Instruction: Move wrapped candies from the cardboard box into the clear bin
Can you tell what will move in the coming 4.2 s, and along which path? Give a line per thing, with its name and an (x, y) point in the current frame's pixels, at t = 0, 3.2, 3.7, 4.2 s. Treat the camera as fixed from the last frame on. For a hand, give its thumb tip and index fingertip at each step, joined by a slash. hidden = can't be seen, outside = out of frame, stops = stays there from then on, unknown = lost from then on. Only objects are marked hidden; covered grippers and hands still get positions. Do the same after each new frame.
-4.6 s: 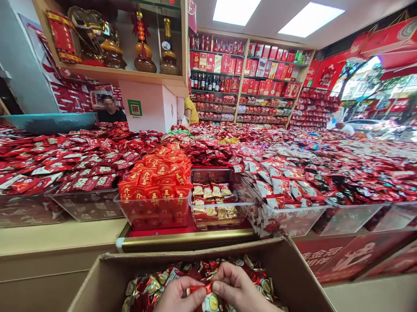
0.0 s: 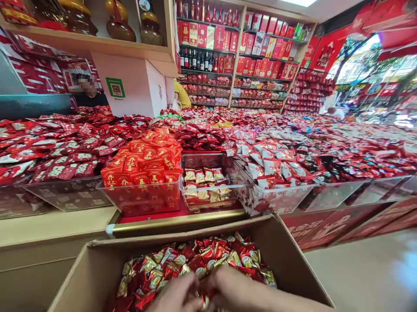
red and gold wrapped candy: hidden hidden (197, 269) (196, 253)
right hand: (211, 306)/(212, 303) (209, 179)/(209, 176) (199, 303)/(197, 272) (201, 264)/(200, 264)

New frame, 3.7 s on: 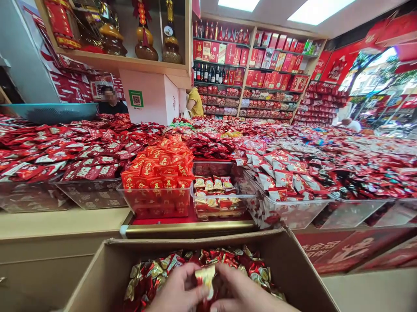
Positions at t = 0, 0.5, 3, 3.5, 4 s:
red and gold wrapped candy: (206, 280) (206, 262) hidden hidden hidden
red, white and green wrapped candy: hidden hidden (179, 266) (179, 266) (216, 293)
left hand: (214, 291)/(210, 283) (202, 259)/(208, 260) unknown
right hand: outside/(206, 283) (212, 274)/(209, 275) (214, 199)/(213, 195) unknown

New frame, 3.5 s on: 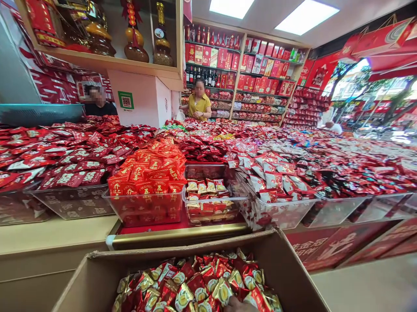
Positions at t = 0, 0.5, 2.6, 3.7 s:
red, white and green wrapped candy: (171, 274) (210, 300) hidden (176, 278)

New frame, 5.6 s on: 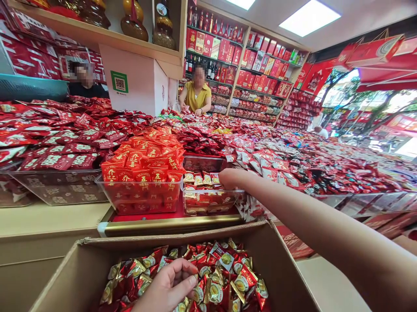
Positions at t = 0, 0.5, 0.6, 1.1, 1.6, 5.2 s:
red and gold wrapped candy: hidden hidden hidden (184, 310) (197, 273) hidden

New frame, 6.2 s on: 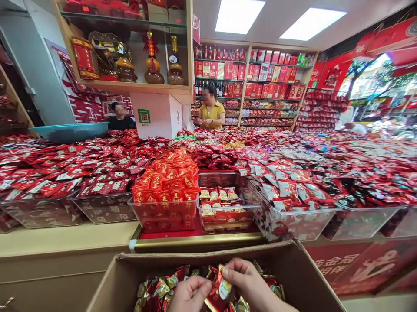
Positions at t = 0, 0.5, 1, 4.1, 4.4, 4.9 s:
red and gold wrapped candy: hidden hidden hidden (214, 307) (217, 287) (212, 292)
right hand: (222, 267)/(226, 276) (224, 266)/(224, 274) (224, 285)/(223, 277) outside (217, 311)/(222, 296) (215, 310)/(220, 298)

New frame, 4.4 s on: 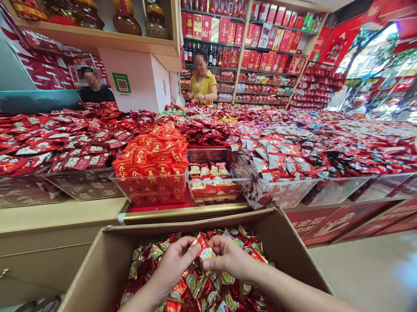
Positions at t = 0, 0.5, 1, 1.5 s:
left hand: (199, 243)/(202, 246) (202, 253)/(198, 255) (204, 249)/(201, 248) (194, 234)/(203, 242)
right hand: (202, 269)/(208, 257) (201, 268)/(206, 259) (202, 267)/(206, 253) (203, 258)/(204, 250)

